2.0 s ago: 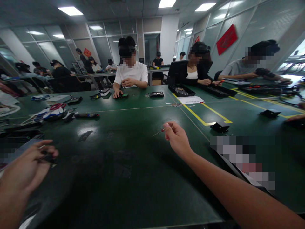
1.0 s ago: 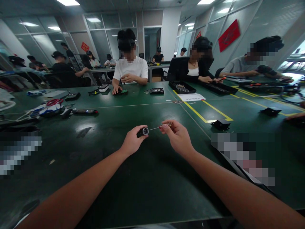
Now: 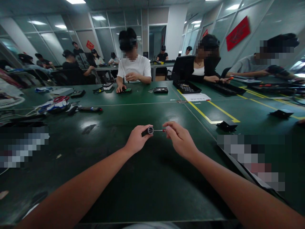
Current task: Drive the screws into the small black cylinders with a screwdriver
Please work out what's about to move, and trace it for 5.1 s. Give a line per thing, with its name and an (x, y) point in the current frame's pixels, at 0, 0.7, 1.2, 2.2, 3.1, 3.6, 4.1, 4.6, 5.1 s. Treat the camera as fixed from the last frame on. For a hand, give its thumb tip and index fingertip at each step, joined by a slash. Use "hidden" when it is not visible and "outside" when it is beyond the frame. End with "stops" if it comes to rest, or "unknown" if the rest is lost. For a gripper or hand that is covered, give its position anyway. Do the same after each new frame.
right hand: (167, 127)/(162, 128) (166, 127)/(165, 125) (169, 125)/(165, 126) (174, 118)/(172, 124) (170, 122)/(169, 123) (168, 126)/(166, 125) (172, 122)/(167, 123) (171, 123)/(166, 123) (169, 123)/(166, 124)

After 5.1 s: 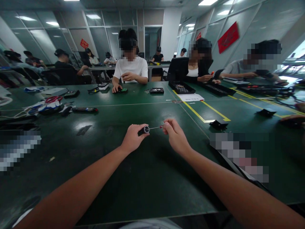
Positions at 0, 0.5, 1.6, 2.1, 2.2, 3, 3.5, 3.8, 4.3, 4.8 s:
right hand: (166, 123)/(163, 124) (165, 121)/(163, 124) (167, 121)/(163, 126) (168, 122)/(163, 123) (168, 123)/(165, 121) (170, 119)/(169, 125) (168, 120)/(165, 123) (165, 122)/(163, 124) (167, 122)/(165, 124) (165, 124)/(164, 125)

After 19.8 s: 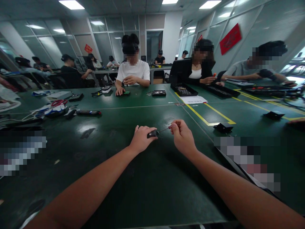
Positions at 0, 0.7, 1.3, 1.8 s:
small black cylinder with silver rim: (153, 134) (151, 134) (155, 140) (153, 137)
left hand: (156, 137)/(157, 130) (154, 136)/(156, 132) (158, 142)/(157, 140) (156, 136)/(156, 138)

